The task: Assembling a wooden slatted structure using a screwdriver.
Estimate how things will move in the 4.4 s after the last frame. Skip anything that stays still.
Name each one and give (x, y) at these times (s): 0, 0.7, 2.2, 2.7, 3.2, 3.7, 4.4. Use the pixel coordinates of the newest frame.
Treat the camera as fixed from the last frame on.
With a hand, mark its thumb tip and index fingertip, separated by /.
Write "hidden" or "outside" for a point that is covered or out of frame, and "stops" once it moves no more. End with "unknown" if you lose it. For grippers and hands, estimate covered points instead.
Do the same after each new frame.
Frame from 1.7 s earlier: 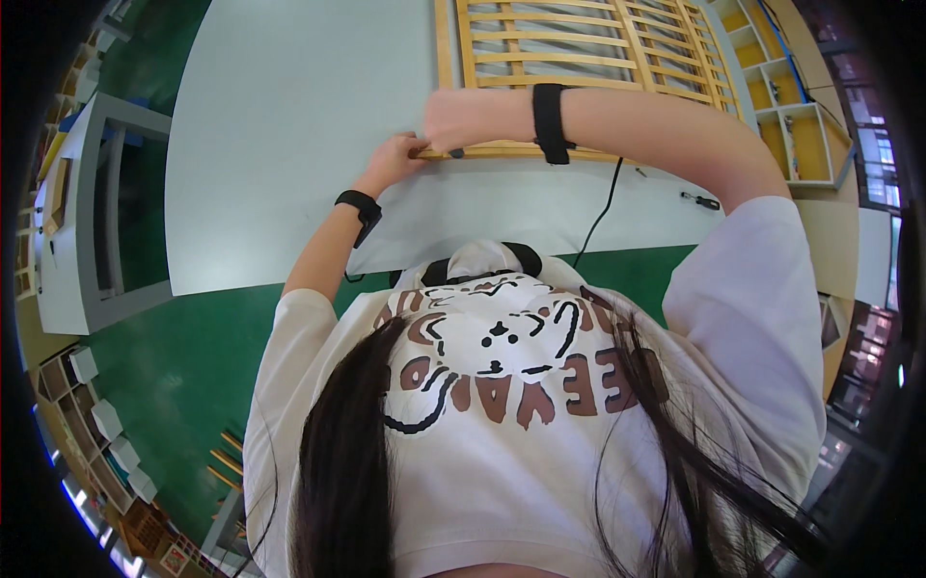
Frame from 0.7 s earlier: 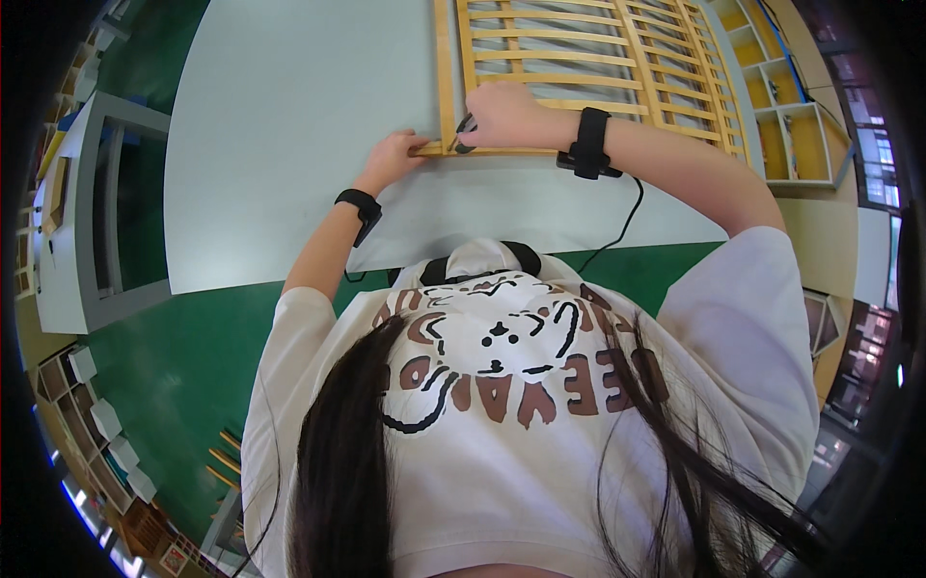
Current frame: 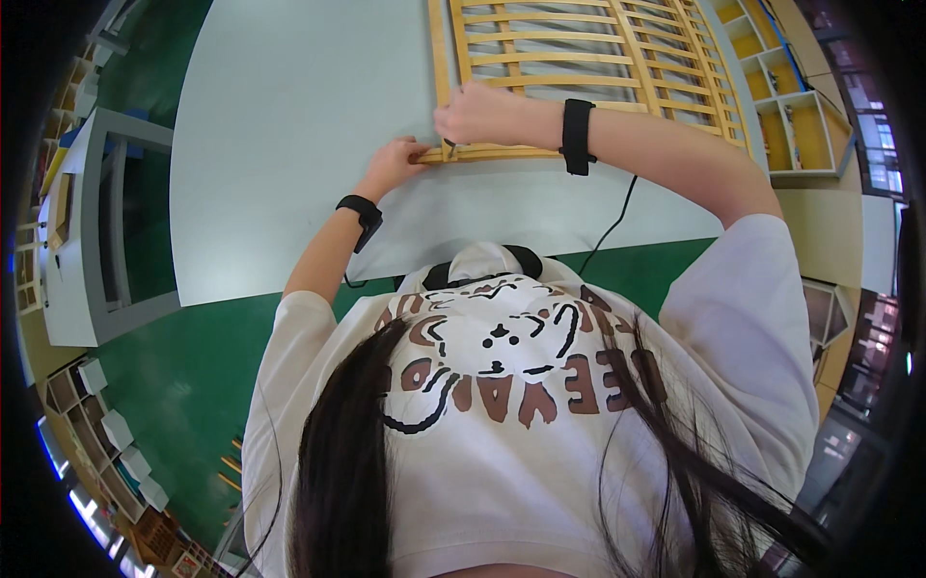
dark green folding hex key set: (450, 142) (452, 127) hidden hidden (464, 104) (457, 141) (449, 141)
right hand: (465, 123)/(466, 120) (448, 135)/(465, 107) (449, 159)/(466, 140) (469, 131)/(462, 123) (440, 128)/(443, 117) (480, 161)/(468, 131) (475, 136)/(471, 128)

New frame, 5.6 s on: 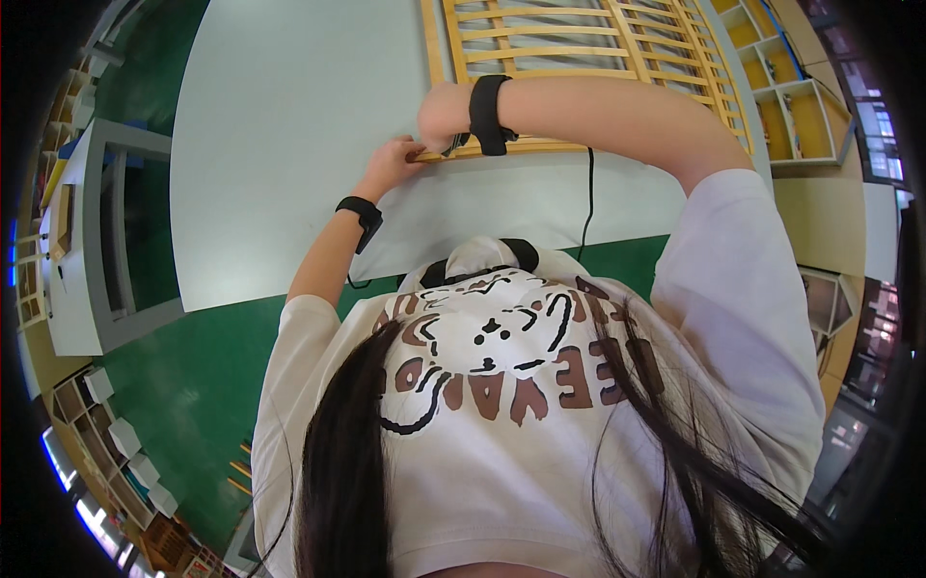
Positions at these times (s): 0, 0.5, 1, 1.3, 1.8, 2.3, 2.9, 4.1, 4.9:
dark green folding hex key set: (456, 140) (459, 108) (452, 103) (434, 141) (433, 144) (433, 111) hidden hidden hidden
left hand: (420, 164)/(424, 150) (414, 167)/(421, 150) (410, 168)/(416, 152) (409, 168)/(414, 151) (411, 167)/(415, 150) (413, 165)/(405, 156) (411, 168)/(418, 150) stops
right hand: (442, 143)/(449, 138) (464, 142)/(461, 132) (440, 127)/(435, 115) (447, 122)/(449, 107) (446, 140)/(464, 126) (424, 141)/(424, 134) (436, 132)/(443, 118) (442, 120)/(446, 118) (448, 131)/(449, 123)

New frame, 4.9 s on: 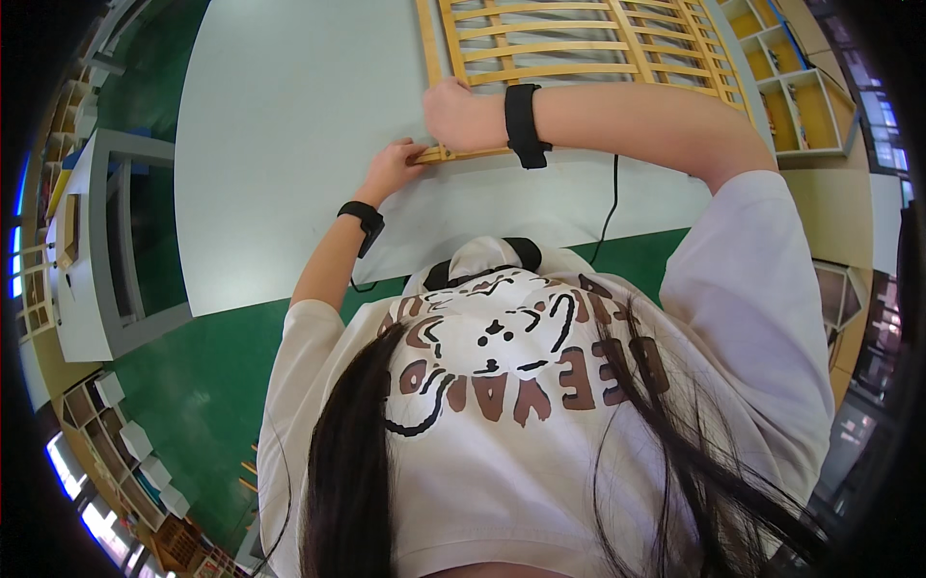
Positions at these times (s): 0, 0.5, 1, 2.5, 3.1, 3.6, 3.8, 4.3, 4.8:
dark green folding hex key set: hidden (452, 139) (471, 102) (482, 101) (480, 91) (470, 117) (469, 113) (469, 102) (467, 105)
right hand: (460, 129)/(460, 120) (469, 123)/(467, 117) (446, 133)/(452, 123) (464, 132)/(466, 121) (465, 108)/(460, 98) (476, 128)/(469, 114) (479, 123)/(461, 115) (458, 133)/(448, 124) (459, 128)/(460, 120)

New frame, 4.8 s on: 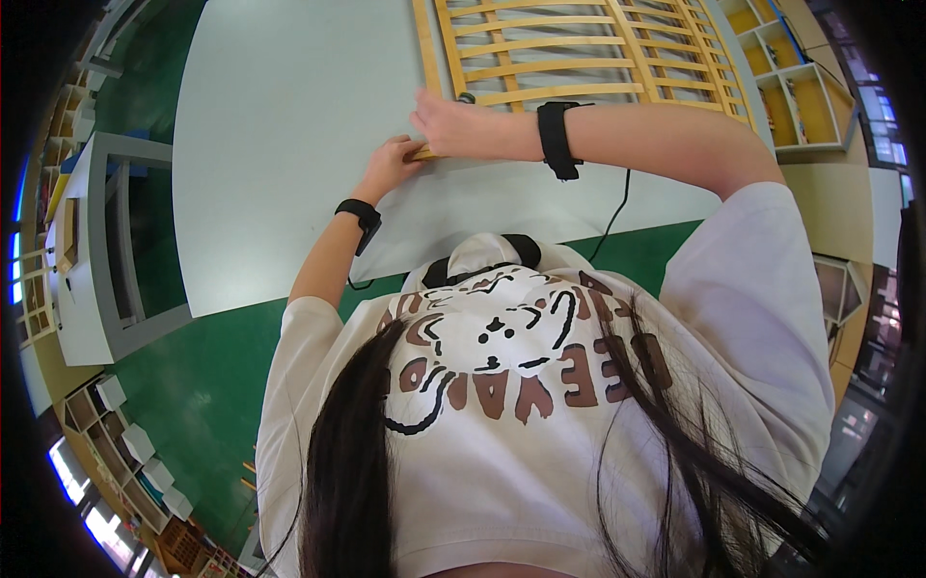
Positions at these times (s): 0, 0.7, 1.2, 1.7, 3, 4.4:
dark green folding hex key set: (464, 101) (456, 121) (450, 136) (455, 140) (455, 144) (559, 143)
right hand: (457, 124)/(458, 117) (460, 139)/(460, 128) (463, 120)/(454, 114) (469, 126)/(462, 110) (470, 127)/(463, 118) (576, 169)/(567, 123)

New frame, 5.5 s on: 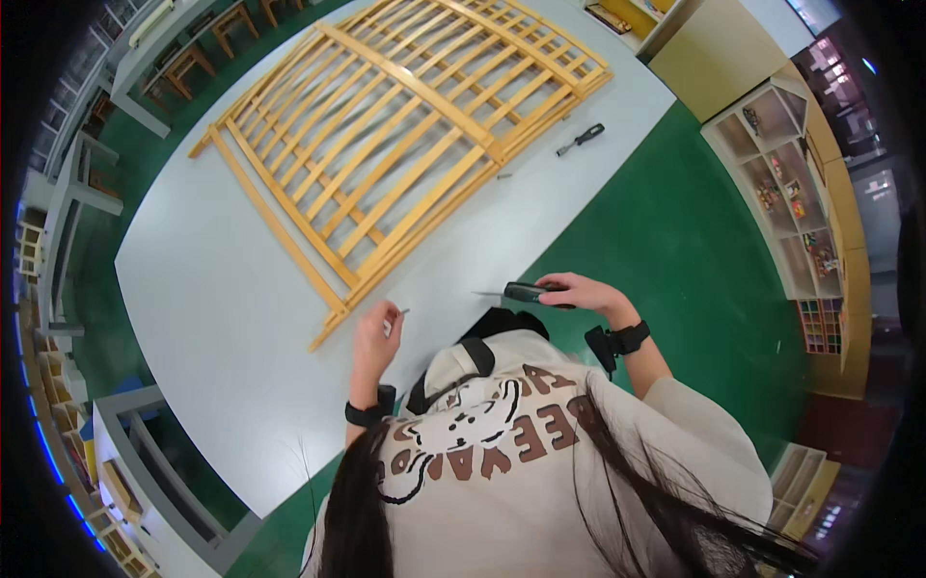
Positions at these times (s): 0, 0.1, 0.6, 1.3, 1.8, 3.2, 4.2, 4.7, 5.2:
dark green folding hex key set: (537, 293) (531, 285) (573, 264) (596, 261) (597, 260) (611, 234) (660, 279) (716, 199) (706, 136)
small metal screw: (402, 312) (402, 308) (487, 224) (514, 172) (508, 169) (519, 170) stops
left hand: (398, 316)/(393, 315) (397, 315)/(393, 314) (453, 236)/(450, 230) (490, 181)/(485, 182) (491, 185)/(483, 189) (495, 189)/(488, 182) (554, 240)/(546, 216) (611, 182)/(590, 155) (647, 124)/(628, 117)
right hand: (542, 298)/(537, 292) (538, 287)/(531, 281) (575, 265)/(568, 264) (602, 260)/(593, 264) (602, 260)/(595, 263) (618, 233)/(607, 235) (664, 284)/(658, 283) (720, 204)/(713, 206) (711, 140)/(704, 137)

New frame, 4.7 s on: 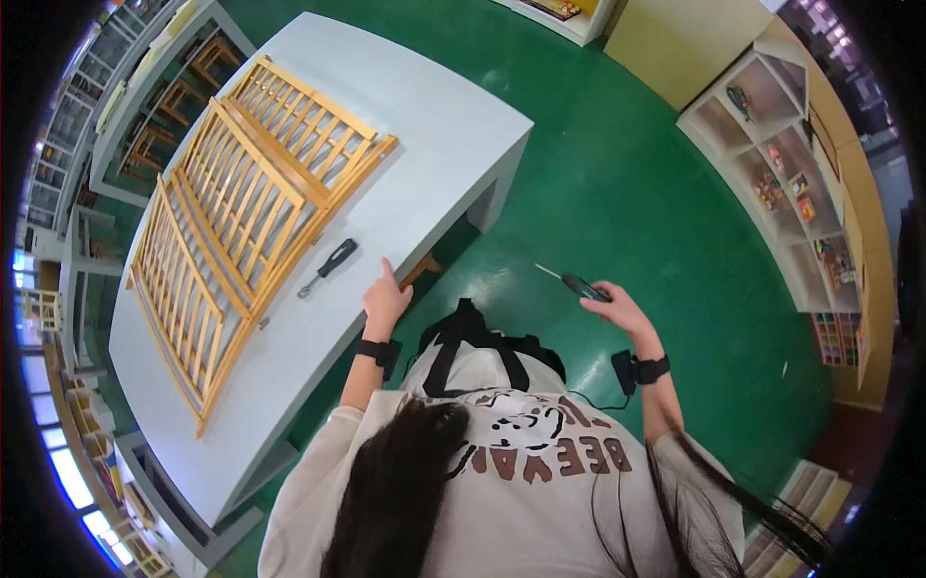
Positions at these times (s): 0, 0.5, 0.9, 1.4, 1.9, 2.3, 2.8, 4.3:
dark green folding hex key set: (584, 289) (600, 168) (632, 106) (535, 15) outside outside (283, 7) (206, 103)
left hand: (410, 289)/(381, 259) (490, 177)/(462, 175) (493, 138)/(470, 147) (480, 150)/(466, 153) (452, 119)/(451, 132) (372, 55)/(365, 70) (339, 57)/(330, 75) (247, 93)/(248, 97)
right hand: (582, 302)/(587, 295) (604, 176)/(602, 168) (630, 102)/(632, 110) (536, 13)/(537, 16) outside outside (288, 1)/(283, 9) (201, 107)/(202, 107)

